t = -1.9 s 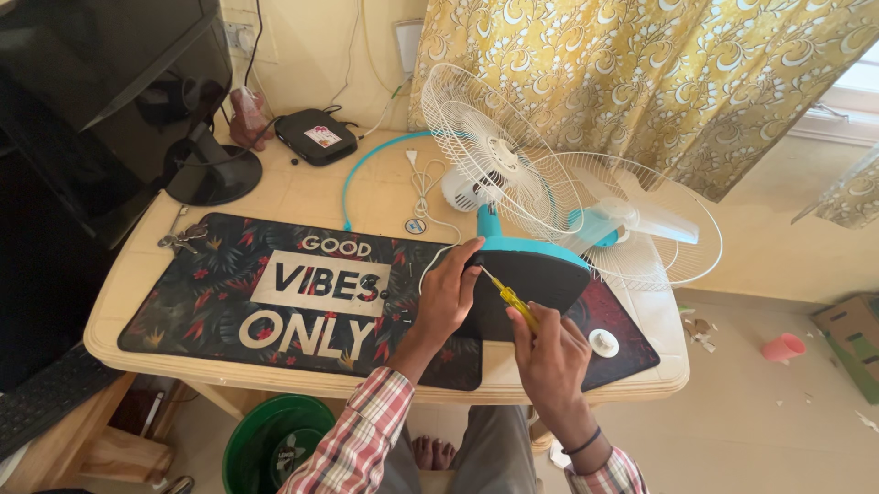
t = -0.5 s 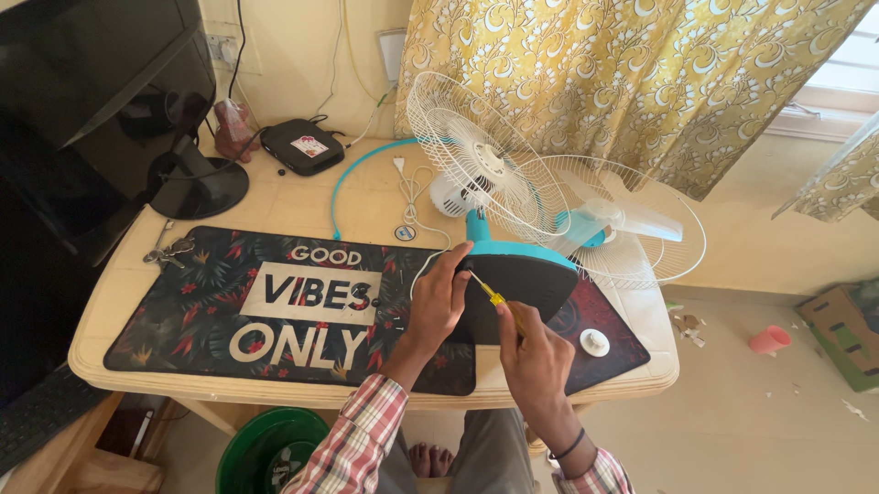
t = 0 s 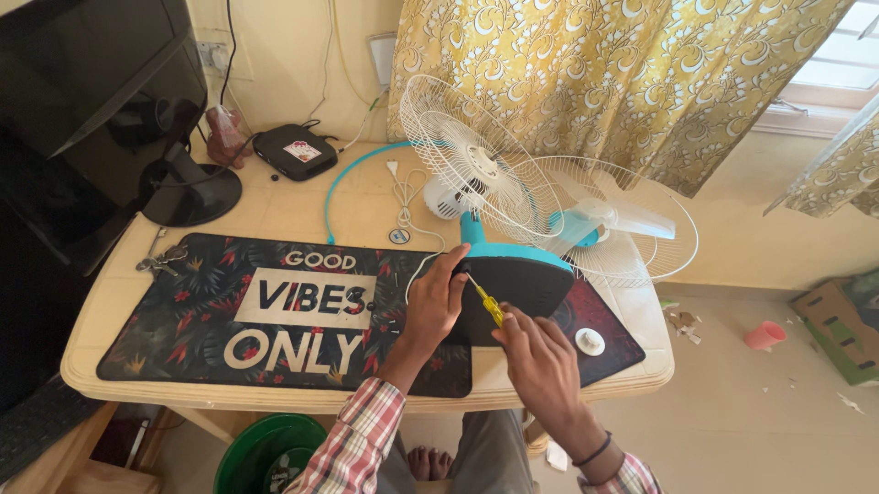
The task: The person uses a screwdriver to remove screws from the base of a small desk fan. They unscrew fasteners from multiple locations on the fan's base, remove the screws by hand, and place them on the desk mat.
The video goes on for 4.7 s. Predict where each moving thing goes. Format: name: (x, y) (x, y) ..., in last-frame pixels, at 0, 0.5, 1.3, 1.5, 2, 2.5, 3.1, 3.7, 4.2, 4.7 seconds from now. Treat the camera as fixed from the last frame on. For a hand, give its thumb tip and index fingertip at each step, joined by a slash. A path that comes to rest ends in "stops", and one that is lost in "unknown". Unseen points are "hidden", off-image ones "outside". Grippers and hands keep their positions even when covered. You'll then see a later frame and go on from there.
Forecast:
right hand: (497, 331)/(508, 314) (491, 325)/(492, 309) (485, 309)/(498, 304) (491, 304)/(504, 299) (502, 325)/(511, 308) (498, 328)/(498, 298) (489, 323)/(495, 308) (511, 335)/(505, 305) (505, 330)/(490, 305) (478, 323)/(490, 294)

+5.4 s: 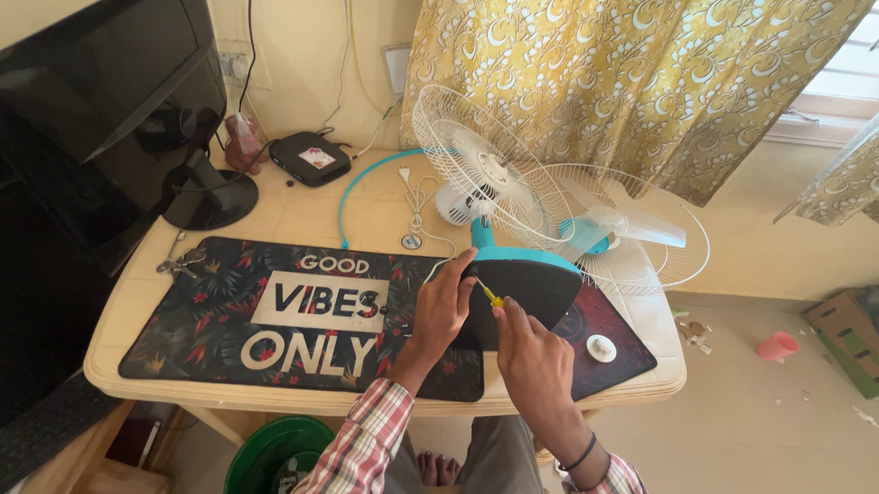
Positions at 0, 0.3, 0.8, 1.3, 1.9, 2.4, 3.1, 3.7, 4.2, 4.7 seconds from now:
yellow-handled screwdriver: (497, 303) (502, 301) (500, 296) (496, 295) (496, 292) (503, 291) (497, 297) (495, 297) (506, 312) (533, 340)
right hand: (498, 313)/(506, 303) (503, 318)/(511, 292) (506, 311)/(505, 285) (496, 308)/(503, 287) (500, 300)/(506, 287) (506, 303)/(509, 281) (494, 307)/(504, 288) (499, 304)/(505, 296) (511, 319)/(511, 311) (538, 353)/(535, 344)

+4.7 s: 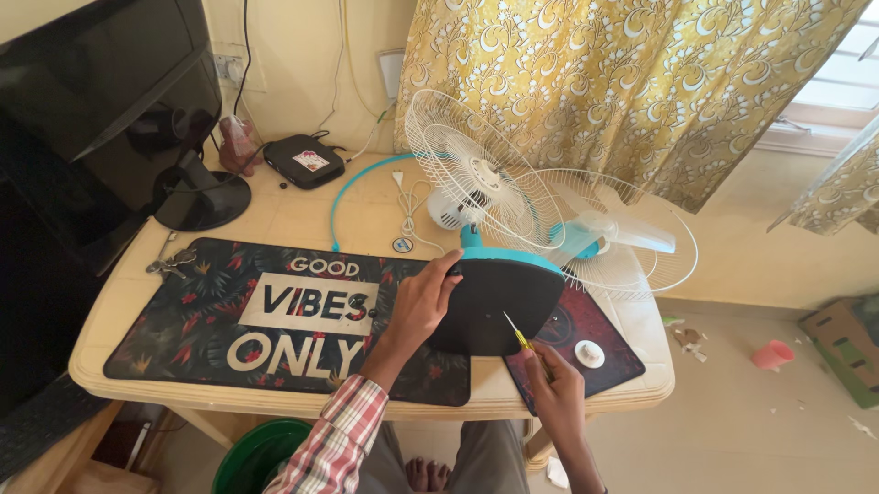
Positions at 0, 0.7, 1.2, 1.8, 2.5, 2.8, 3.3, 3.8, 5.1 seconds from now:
yellow-handled screwdriver: (523, 340) (531, 358) (575, 351) (557, 334) (549, 332) stops
left hand: (459, 277)/(457, 250) (445, 304)/(436, 274) (389, 313)/(391, 308) (369, 319)/(375, 313) (334, 315)/(334, 303) (315, 290)/(314, 283) (323, 309)/(326, 294) (337, 304)/(334, 293) (348, 308)/(342, 299)
right hand: (527, 353)/(526, 345) (534, 375)/(534, 358) (575, 365)/(583, 362) (552, 334)/(558, 324) (414, 362)/(410, 355) (386, 340)/(383, 331) (395, 338)/(396, 323) (394, 336)/(395, 335) (388, 343)/(385, 333)

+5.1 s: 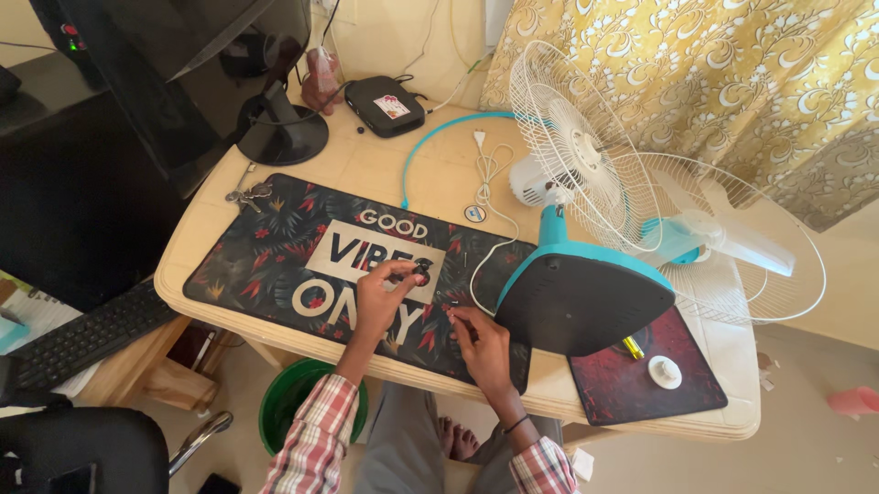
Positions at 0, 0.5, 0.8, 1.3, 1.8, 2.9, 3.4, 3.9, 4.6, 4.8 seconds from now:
small black rubber foot: (419, 270) (451, 298) (452, 305) (456, 308) (456, 309) (454, 307) (454, 312) (451, 302) (455, 309) (465, 321)
small metal screw: (450, 309) (462, 314) (459, 313) (456, 311) (457, 312) (455, 311) (455, 313) (452, 302) (455, 309) (466, 321)
left hand: (420, 276)/(414, 266) (446, 301)/(449, 290) (449, 309)/(451, 297) (452, 313)/(454, 303) (452, 313)/(455, 304) (447, 310)/(453, 299) (449, 311)/(450, 311) (445, 303)/(445, 308) (450, 307)/(450, 311) (463, 314)/(463, 318)
right hand: (455, 321)/(454, 310) (466, 318)/(465, 313) (465, 317)/(461, 311) (463, 317)/(459, 311) (462, 318)/(463, 312) (457, 321)/(460, 311) (459, 321)/(457, 311) (457, 323)/(461, 302) (459, 322)/(460, 310) (470, 329)/(470, 319)

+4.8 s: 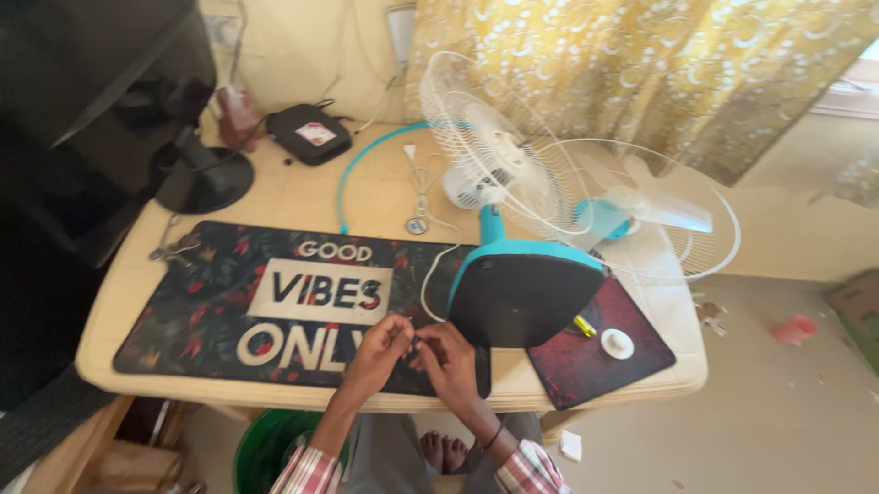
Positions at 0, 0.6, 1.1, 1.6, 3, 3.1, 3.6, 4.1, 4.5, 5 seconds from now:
small black rubber foot: (415, 338) (533, 343) (622, 313) (593, 300) (549, 258) (549, 257) (556, 264) (547, 263) stops
small metal screw: (415, 338) (533, 342) (622, 311) (593, 299) hidden hidden hidden hidden hidden hidden
left hand: (412, 330)/(413, 334) (463, 329)/(463, 322) (580, 305)/(615, 234) (537, 287)/(549, 236) (541, 253)/(539, 229) stops
right hand: (420, 345)/(418, 335) (538, 350)/(536, 345) (622, 318)/(619, 313) (593, 307)/(591, 301) (543, 272)/(550, 258) (543, 272)/(552, 259) (548, 270)/(556, 258) (545, 271)/(551, 259) (543, 268)/(549, 258) (542, 265)/(558, 256)

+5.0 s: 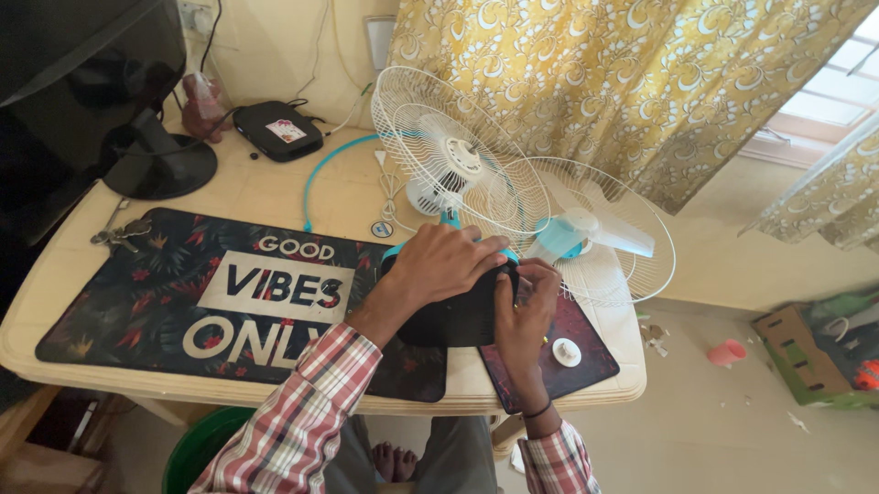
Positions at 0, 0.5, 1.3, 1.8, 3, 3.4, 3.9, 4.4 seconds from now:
yellow-handled screwdriver: hidden hidden hidden hidden (527, 317) (549, 303) (537, 311) (538, 314)
left hand: (502, 262)/(501, 241) (495, 271)/(500, 241) (494, 280)/(505, 237) stops
right hand: (503, 277)/(519, 269) (505, 274)/(512, 253) (510, 274)/(514, 254) (510, 273)/(514, 254) (528, 328)/(535, 326) (548, 317)/(553, 311) (544, 333)/(546, 318) (536, 337)/(544, 322)

